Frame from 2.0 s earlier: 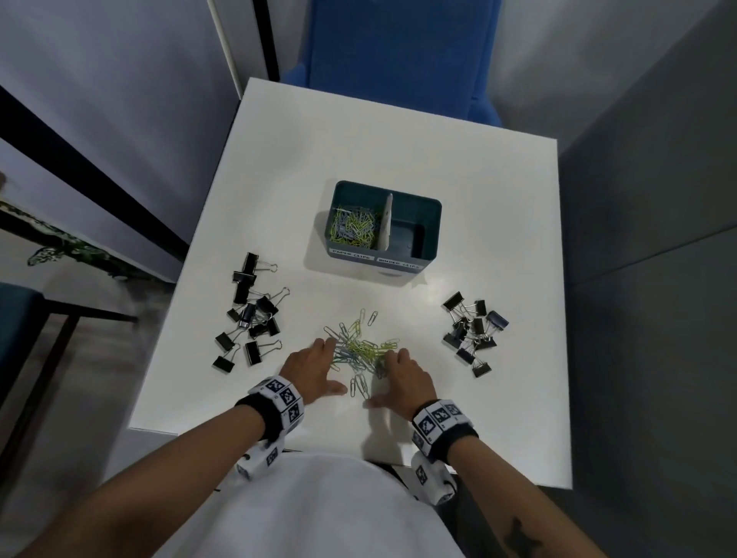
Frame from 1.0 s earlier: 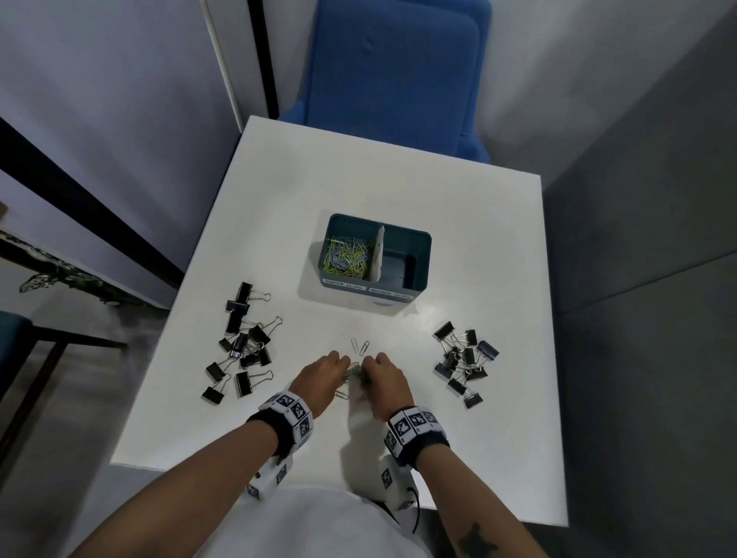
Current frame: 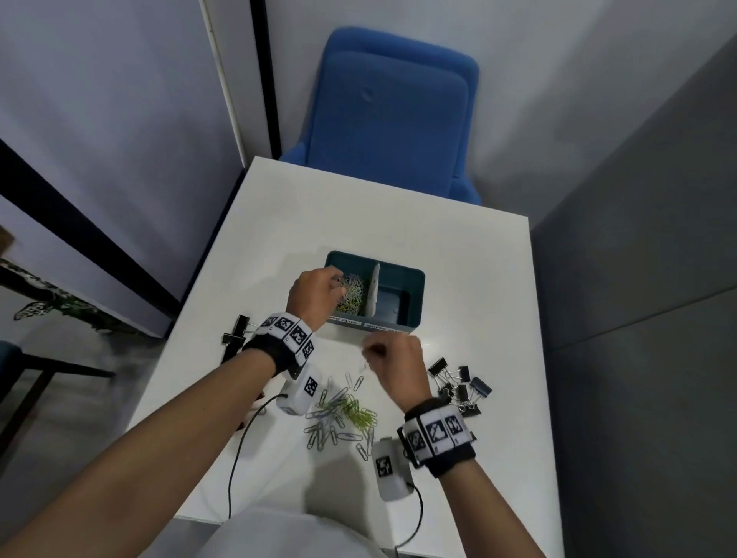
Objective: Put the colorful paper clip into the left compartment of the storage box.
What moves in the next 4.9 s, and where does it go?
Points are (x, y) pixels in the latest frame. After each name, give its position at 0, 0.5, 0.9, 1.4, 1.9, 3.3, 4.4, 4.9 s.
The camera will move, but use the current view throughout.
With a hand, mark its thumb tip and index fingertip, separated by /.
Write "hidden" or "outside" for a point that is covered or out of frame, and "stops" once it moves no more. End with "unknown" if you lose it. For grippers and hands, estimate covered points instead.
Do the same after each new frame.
bunch of colorful paper clips: (366, 351) (362, 306) hidden hidden hidden hidden hidden hidden
bunch of colorful paper clips: hidden hidden hidden hidden hidden (322, 406) (337, 404) (329, 387)
left hand: (343, 289)/(341, 276) (316, 389)/(321, 379) (320, 445)/(322, 393) (327, 423)/(342, 407) (319, 400)/(324, 400) (305, 449)/(309, 391) (328, 425)/(333, 405) (327, 391)/(329, 390)
right hand: (371, 353)/(362, 354) (360, 319)/(361, 303) (368, 446)/(373, 398) (359, 415)/(353, 400) (374, 413)/(367, 414) (370, 432)/(372, 384) (351, 424)/(348, 409) (363, 415)/(364, 418)

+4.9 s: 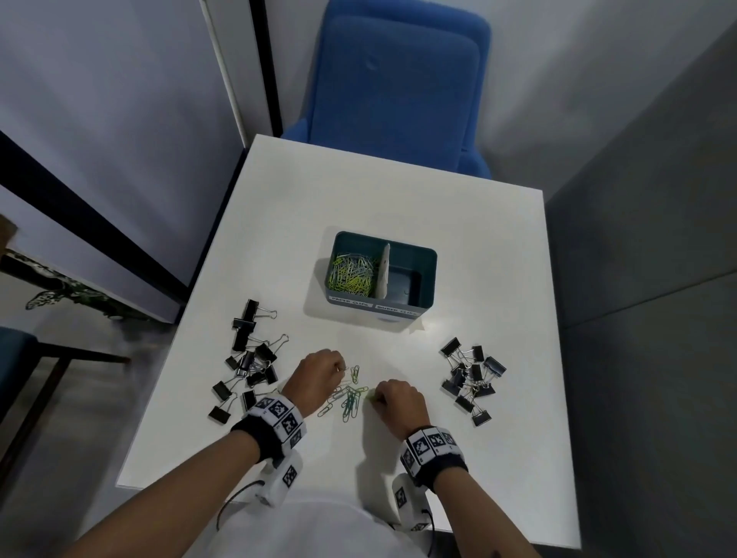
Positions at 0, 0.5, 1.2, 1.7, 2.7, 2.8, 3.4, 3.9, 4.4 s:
bunch of colorful paper clips: (342, 369) (347, 265) hidden hidden hidden hidden hidden hidden hidden
bunch of colorful paper clips: (372, 395) (382, 320) hidden hidden hidden hidden hidden hidden hidden
bunch of colorful paper clips: hidden hidden (337, 396) (346, 392) (352, 323) (359, 284) hidden hidden hidden
bunch of colorful paper clips: hidden hidden hidden (359, 395) (374, 401) (373, 402) (370, 265) hidden hidden
left hand: (340, 374)/(342, 372) (347, 268)/(346, 260) (324, 414)/(319, 410) (348, 432)/(337, 368) (354, 327)/(358, 318) (359, 290)/(362, 280) (339, 358)/(336, 346) (336, 426)/(336, 389) (314, 430)/(325, 417)
right hand: (376, 396)/(378, 400) (381, 323)/(382, 323) (389, 409)/(389, 414) (366, 430)/(366, 368) (385, 410)/(376, 408) (385, 411)/(377, 408) (363, 271)/(368, 256) (362, 404)/(353, 372) (371, 406)/(366, 404)

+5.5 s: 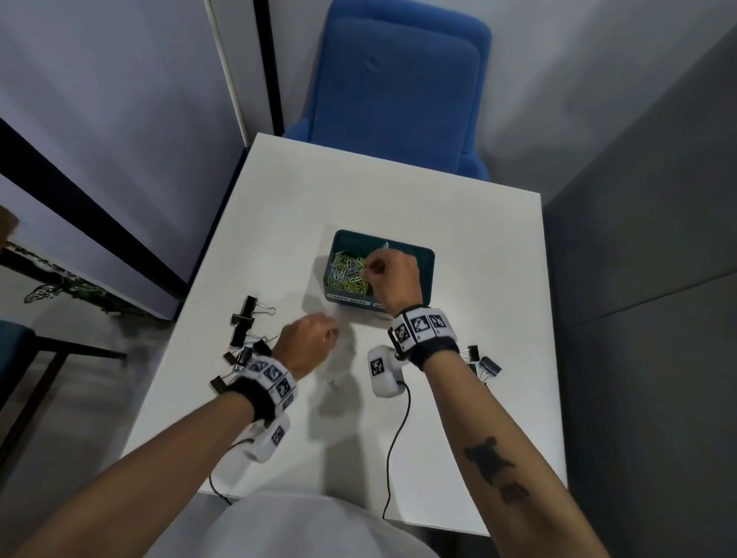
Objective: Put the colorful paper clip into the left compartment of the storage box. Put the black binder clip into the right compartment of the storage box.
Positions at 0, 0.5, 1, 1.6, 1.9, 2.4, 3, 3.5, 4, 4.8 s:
black binder clip: (249, 306) (249, 306) (249, 306) (249, 306) (249, 306) (249, 306) (251, 305) (345, 334) (352, 323) (352, 323)
black binder clip: (446, 346) (446, 346) (446, 346) (446, 346) (446, 346) (446, 345) (446, 343) (373, 343) (372, 333) (372, 333)
black binder clip: (489, 366) (489, 366) (489, 366) (489, 366) (489, 366) (489, 366) (489, 366) (489, 366) (468, 383) hidden
left hand: (333, 332)/(334, 337) (305, 420)/(324, 403) (310, 409)/(313, 404) (328, 367)/(334, 368) (361, 270)/(363, 272) (321, 323)/(328, 325) (280, 333)/(261, 300) (334, 366)/(345, 340) (270, 392)/(243, 334) (290, 377)/(273, 330)
right hand: (361, 272)/(364, 269) (354, 357)/(343, 335) (364, 403)/(351, 388) (372, 398)/(362, 389) (373, 383)/(366, 381) (362, 273)/(368, 266) (445, 355)/(474, 345) (377, 357)/(386, 345) (436, 388)/(472, 382) (389, 413)/(414, 366)

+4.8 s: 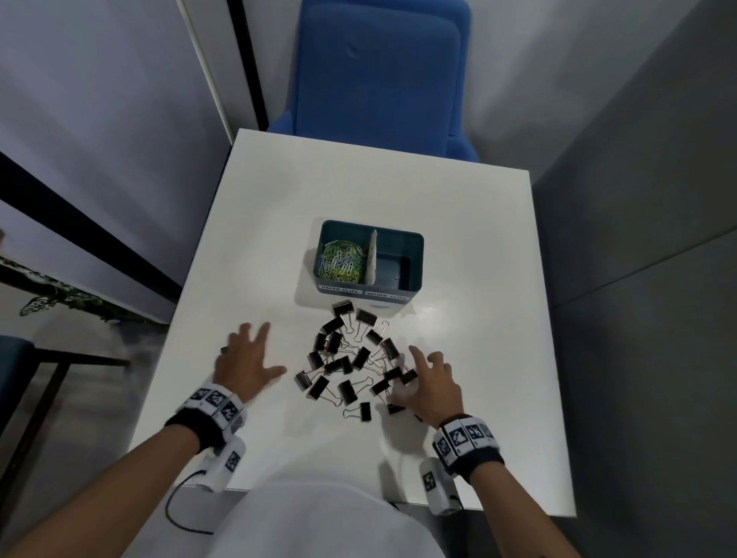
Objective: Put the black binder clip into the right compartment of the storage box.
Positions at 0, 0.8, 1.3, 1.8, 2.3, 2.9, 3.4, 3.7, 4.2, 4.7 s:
black binder clip: (365, 412) (365, 412) (365, 412) (365, 412) (365, 412) (365, 412) (365, 412) (361, 426) stops
left hand: (287, 370)/(267, 325) (247, 412)/(227, 374) (293, 393)/(294, 376) (317, 421)/(294, 348) (326, 401)/(320, 336) (332, 401)/(355, 337) (321, 412)/(319, 347) (316, 424)/(318, 344) (323, 395)/(336, 352) (311, 375)/(316, 366)
right hand: (387, 398)/(410, 350) (383, 400)/(393, 356) (368, 387)/(373, 358) (324, 352)/(342, 304) (337, 400)/(337, 345) (376, 431)/(378, 355) (381, 396)/(387, 352) (357, 431)/(372, 349) (355, 409)/(360, 367) (388, 377)/(379, 372)

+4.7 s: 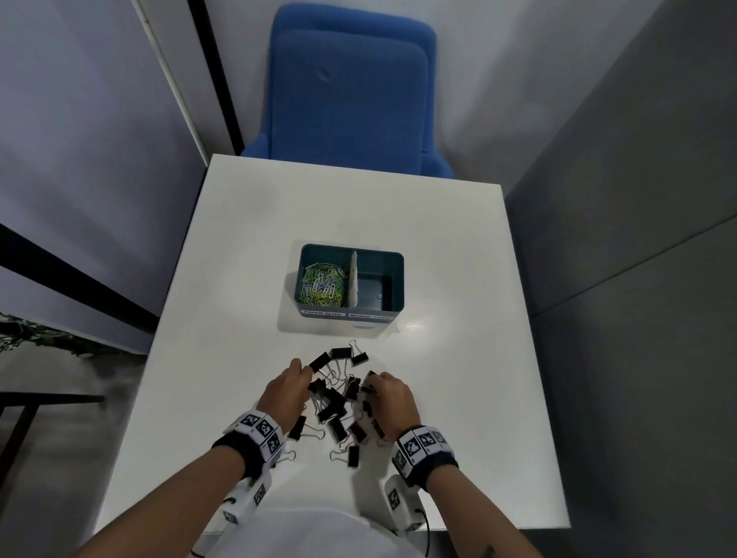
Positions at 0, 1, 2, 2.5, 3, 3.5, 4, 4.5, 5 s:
black binder clip: (371, 381) (386, 284) (375, 279) (375, 279) hidden hidden hidden hidden hidden
black binder clip: hidden hidden hidden (389, 382) (403, 308) hidden hidden hidden hidden
black binder clip: hidden hidden hidden hidden hidden hidden hidden (374, 376) (394, 330)
left hand: (298, 403)/(303, 394) (329, 348)/(331, 338) (338, 393)/(350, 371) (355, 381)/(351, 365) (359, 299)/(360, 295) (279, 445)/(287, 383) (304, 437)/(319, 382) (316, 400)/(320, 380) (382, 288)/(381, 259)
right hand: (376, 400)/(367, 395) (390, 291)/(385, 283) (365, 405)/(371, 372) (386, 390)/(386, 381) (401, 311)/(397, 307) (363, 366)/(360, 337) (356, 414)/(348, 359) (368, 391)/(370, 376) (382, 338)/(392, 324)

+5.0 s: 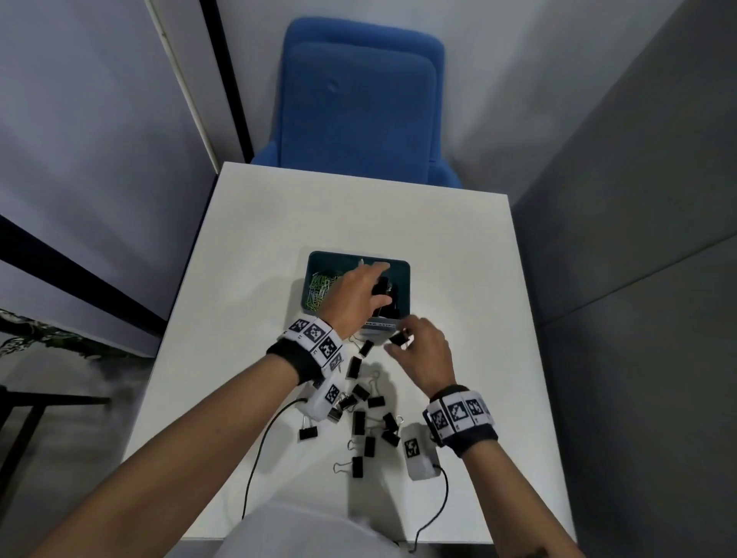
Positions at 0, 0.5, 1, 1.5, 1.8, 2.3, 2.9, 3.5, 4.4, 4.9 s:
black binder clip: hidden hidden hidden (341, 370) (351, 377) (380, 289) hidden hidden hidden hidden
black binder clip: hidden hidden hidden hidden (394, 405) (419, 334) hidden hidden hidden hidden
black binder clip: hidden hidden hidden hidden hidden hidden hidden (327, 399) (362, 303) hidden
left hand: (388, 296)/(387, 267) (341, 385)/(338, 341) (335, 424)/(354, 367) (339, 413)/(342, 375) (342, 383)/(350, 371) (385, 301)/(384, 273) (303, 449)/(317, 372) (324, 413)/(323, 394) (373, 310)/(361, 298) (323, 408)/(320, 362)
right hand: (388, 346)/(397, 333) (364, 347)/(377, 321) (391, 435)/(374, 394) (385, 414)/(382, 398) (398, 411)/(393, 384) (416, 340)/(407, 323) (385, 423)/(375, 365) (367, 416)/(370, 385) (393, 316)/(410, 285) (385, 411)/(380, 368)

